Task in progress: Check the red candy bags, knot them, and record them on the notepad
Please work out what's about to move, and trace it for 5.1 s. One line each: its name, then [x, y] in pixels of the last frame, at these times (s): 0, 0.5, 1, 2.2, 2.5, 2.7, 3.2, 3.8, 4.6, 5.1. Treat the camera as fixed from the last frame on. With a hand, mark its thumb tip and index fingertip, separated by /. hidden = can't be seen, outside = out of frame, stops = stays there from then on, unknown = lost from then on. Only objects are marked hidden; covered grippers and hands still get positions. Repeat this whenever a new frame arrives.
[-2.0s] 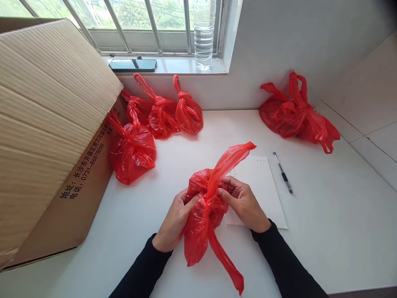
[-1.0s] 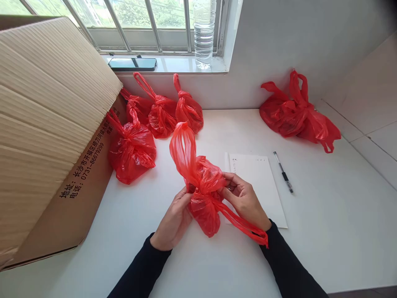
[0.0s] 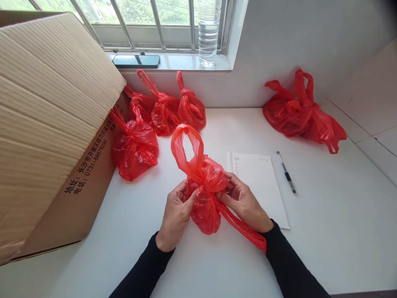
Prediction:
red plastic candy bag: [207, 195] [214, 195] [214, 193] [210, 195] [207, 196] [209, 198] [212, 199] [206, 194] [210, 186] [207, 186]
left hand: [207, 190]/[203, 182] [202, 190]/[212, 195] [210, 193]/[217, 193] [211, 194]/[211, 189] [207, 191]/[209, 191] [207, 191]/[210, 192] [212, 196]/[213, 196] [199, 185]/[201, 175] [209, 194]/[207, 175] [210, 194]/[206, 173]
right hand: [217, 194]/[213, 175] [223, 185]/[220, 175] [220, 188]/[219, 175] [215, 197]/[215, 173] [216, 191]/[213, 174] [217, 188]/[215, 173] [219, 191]/[218, 174] [221, 188]/[219, 170] [224, 186]/[224, 167] [223, 188]/[224, 165]

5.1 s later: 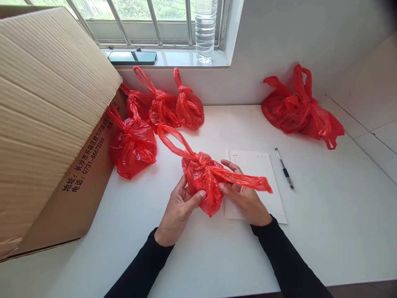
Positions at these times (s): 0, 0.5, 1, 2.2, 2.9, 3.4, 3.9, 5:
red plastic candy bag: [204, 182] [199, 185] [197, 186] [161, 148] [153, 147] stops
red plastic candy bag: [280, 109] [280, 109] [280, 109] [280, 109] [280, 109] [280, 109] [260, 106] [204, 190]
left hand: [208, 190]/[204, 170] [211, 201]/[203, 173] [203, 194]/[198, 173] [175, 164]/[181, 150] [186, 175]/[197, 166] [181, 175]/[191, 172] [182, 176]/[189, 173] [203, 183]/[203, 186]
right hand: [221, 184]/[222, 161] [218, 188]/[216, 168] [215, 193]/[214, 171] [214, 188]/[207, 181] [215, 184]/[207, 177] [263, 124]/[264, 121] [254, 117]/[254, 116] [222, 170]/[212, 167]

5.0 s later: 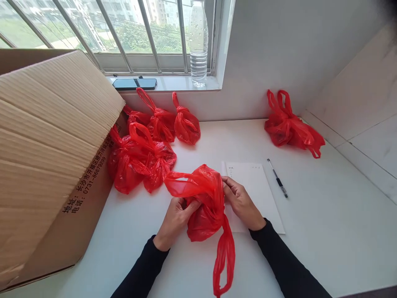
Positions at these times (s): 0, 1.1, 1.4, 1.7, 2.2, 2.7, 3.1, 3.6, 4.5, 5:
red plastic candy bag: [205, 204] [203, 211] [200, 212] [201, 214] [200, 215] [213, 205] [211, 203] [210, 203] [207, 210] [206, 215]
left hand: [203, 197]/[204, 200] [203, 203]/[203, 195] [203, 208]/[202, 199] [201, 203]/[203, 201] [197, 196]/[199, 202] [212, 214]/[213, 190] [208, 206]/[208, 194] [205, 203]/[208, 195] [201, 199]/[206, 198] [208, 204]/[207, 200]
right hand: [221, 184]/[212, 181] [219, 190]/[213, 188] [223, 188]/[212, 179] [219, 192]/[212, 180] [217, 193]/[208, 184] [223, 192]/[225, 190] [230, 183]/[227, 189] [229, 181]/[227, 188] [220, 191]/[215, 183] [217, 194]/[214, 182]

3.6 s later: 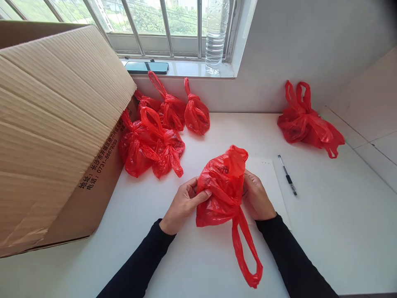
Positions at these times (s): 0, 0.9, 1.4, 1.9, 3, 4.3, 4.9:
red plastic candy bag: [219, 190] [215, 197] [214, 201] [224, 193] [205, 190] [215, 193] [213, 186]
left hand: [213, 191]/[215, 184] [209, 186]/[213, 186] [215, 192]/[214, 188] [213, 190]/[215, 174] [199, 178]/[202, 171] [207, 183]/[207, 176] [203, 180]/[203, 172]
right hand: [238, 171]/[235, 178] [228, 180]/[222, 172] [225, 183]/[222, 171] [238, 170]/[231, 165] [226, 190]/[219, 165] [228, 183]/[221, 164] [226, 193]/[219, 168]

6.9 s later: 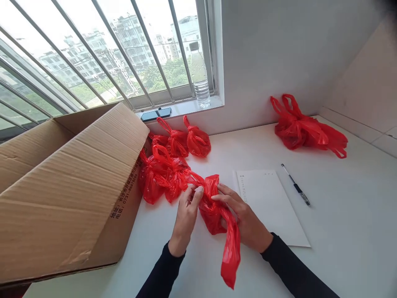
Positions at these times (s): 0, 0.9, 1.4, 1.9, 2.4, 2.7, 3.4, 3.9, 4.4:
red plastic candy bag: [212, 205] [199, 162] [193, 162] [195, 165] stops
red plastic candy bag: [290, 131] [290, 131] [290, 131] [290, 131] [290, 131] [290, 131] [271, 147] [252, 164] [218, 226]
left hand: [203, 189]/[204, 193] [213, 172]/[211, 160] [202, 175]/[205, 164] [205, 188]/[208, 177] [198, 193]/[201, 184] [198, 201]/[201, 188] [200, 211]/[209, 206] [213, 208]/[222, 205] [219, 212]/[223, 211]
right hand: [221, 219]/[211, 200] [224, 216]/[211, 193] [225, 211]/[213, 204] [225, 208]/[214, 202] [223, 207]/[215, 202] [232, 193]/[226, 187] unknown

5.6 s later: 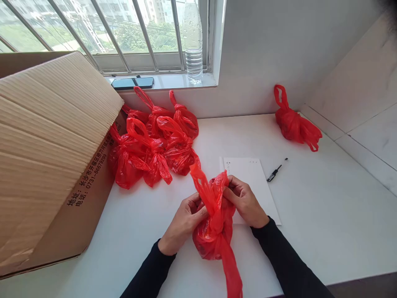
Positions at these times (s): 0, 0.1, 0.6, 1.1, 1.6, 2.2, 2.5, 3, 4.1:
red plastic candy bag: [214, 219] [213, 220] [210, 212] [214, 205] [207, 198] [208, 195] [205, 193] [206, 194] [208, 191]
left hand: [218, 209]/[218, 199] [217, 208]/[217, 197] [208, 200]/[208, 192] [211, 205]/[214, 188] [207, 200]/[210, 188] [203, 202]/[209, 191] [202, 200]/[203, 186] [201, 199]/[202, 184] [205, 199]/[207, 186]
right hand: [221, 188]/[219, 190] [221, 187]/[216, 188] [218, 188]/[216, 192] [226, 182]/[222, 185] [216, 193]/[210, 186] [220, 188]/[211, 178] [222, 186]/[212, 177] [222, 189]/[214, 181] [223, 189]/[219, 181]

